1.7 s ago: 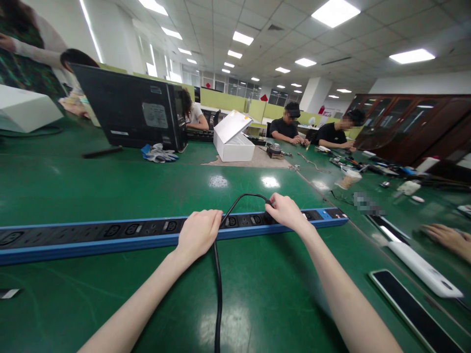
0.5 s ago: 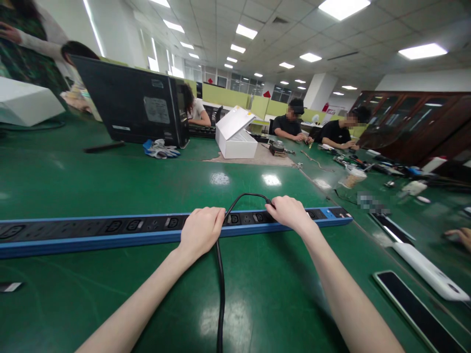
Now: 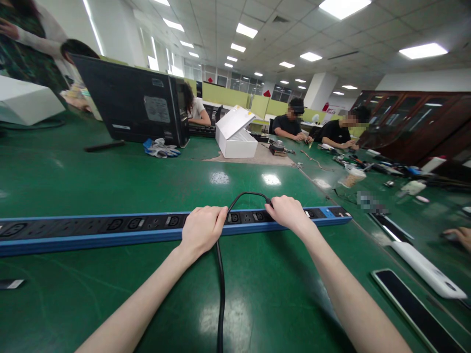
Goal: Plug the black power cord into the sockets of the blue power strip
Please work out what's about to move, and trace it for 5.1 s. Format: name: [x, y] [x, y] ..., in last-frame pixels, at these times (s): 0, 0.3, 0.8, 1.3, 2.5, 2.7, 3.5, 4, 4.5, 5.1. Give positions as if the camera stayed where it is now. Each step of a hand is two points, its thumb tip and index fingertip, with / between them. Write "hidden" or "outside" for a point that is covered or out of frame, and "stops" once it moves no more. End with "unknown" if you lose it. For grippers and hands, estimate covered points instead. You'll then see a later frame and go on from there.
black power cord: [219, 250] [219, 250] [219, 249] [218, 249] [233, 238] [237, 239] [248, 266] [285, 277] [286, 282] [282, 281]
left hand: [227, 210]/[226, 216] [227, 211]/[226, 217] [228, 212]/[227, 214] [228, 213]/[228, 214] [229, 216]/[229, 211] [236, 219]/[237, 212] [241, 226]/[243, 212] stops
right hand: [268, 205]/[275, 209] [268, 205]/[276, 210] [268, 205]/[276, 210] [268, 205]/[276, 207] [308, 196]/[308, 201] [304, 196]/[304, 204] [276, 208]/[278, 202] [314, 203]/[312, 200] [300, 211]/[299, 207] [297, 211]/[300, 209]

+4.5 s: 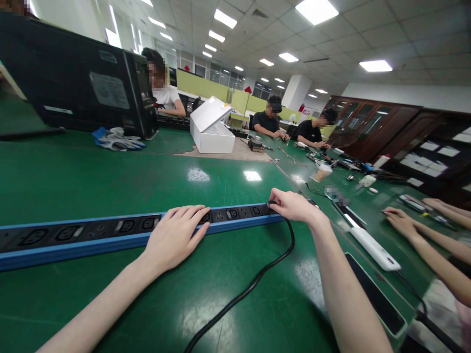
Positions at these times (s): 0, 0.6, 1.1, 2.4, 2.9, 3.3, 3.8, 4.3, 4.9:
black power cord: [258, 278] [254, 278] [253, 277] [253, 275] [251, 277] [251, 276] [251, 277] [254, 274] [259, 260]
left hand: [208, 226]/[212, 210] [208, 226]/[211, 210] [207, 226]/[211, 210] [207, 227]/[210, 210] [207, 228]/[210, 210] [207, 228]/[210, 210] [207, 228]/[210, 210] [237, 225]/[237, 207] [260, 221]/[251, 205]
right hand: [272, 206]/[272, 202] [270, 205]/[273, 204] [265, 206]/[274, 210] [266, 206]/[273, 209] [266, 207]/[273, 211] [266, 206]/[273, 210] [266, 207]/[273, 210] [266, 207]/[275, 210] [283, 197]/[288, 205]

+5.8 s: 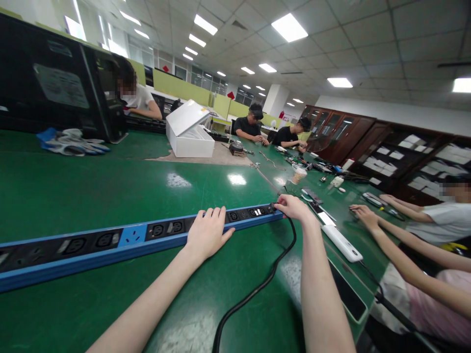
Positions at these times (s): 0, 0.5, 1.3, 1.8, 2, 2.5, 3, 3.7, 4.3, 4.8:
black power cord: [270, 278] [269, 279] [262, 279] stops

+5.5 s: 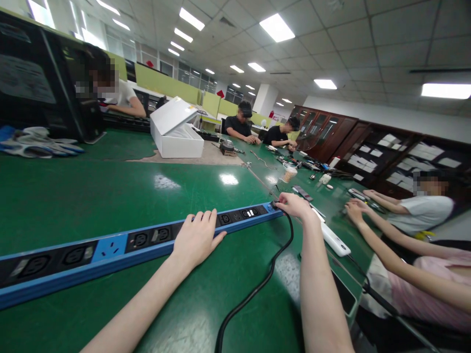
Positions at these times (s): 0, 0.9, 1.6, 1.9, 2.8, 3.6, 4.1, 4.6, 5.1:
right hand: [277, 204]/[281, 205] [273, 207]/[277, 206] [273, 206]/[277, 203] [273, 207]/[277, 204] [272, 208]/[277, 208] [271, 206]/[277, 206] [271, 207]/[277, 206] [271, 206]/[277, 206] [288, 191]/[289, 190]

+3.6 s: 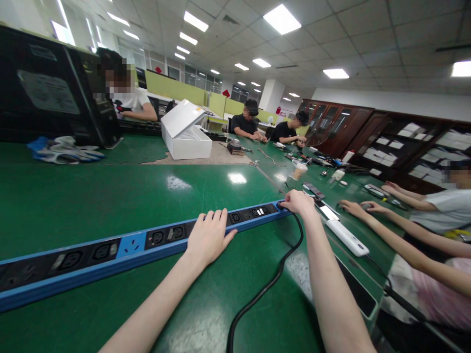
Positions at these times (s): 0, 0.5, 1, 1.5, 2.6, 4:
black power cord: [277, 276] [278, 276] [276, 276] [282, 268] [238, 178] [250, 248]
left hand: [236, 229]/[228, 210] [237, 229]/[229, 211] [236, 229]/[229, 210] [236, 229]/[230, 210] [240, 189]/[240, 200] [225, 220]/[228, 212]
right hand: [282, 204]/[288, 204] [282, 205]/[288, 204] [282, 204]/[288, 204] [300, 188]/[300, 187] [258, 200]/[252, 196] [294, 193]/[297, 194]

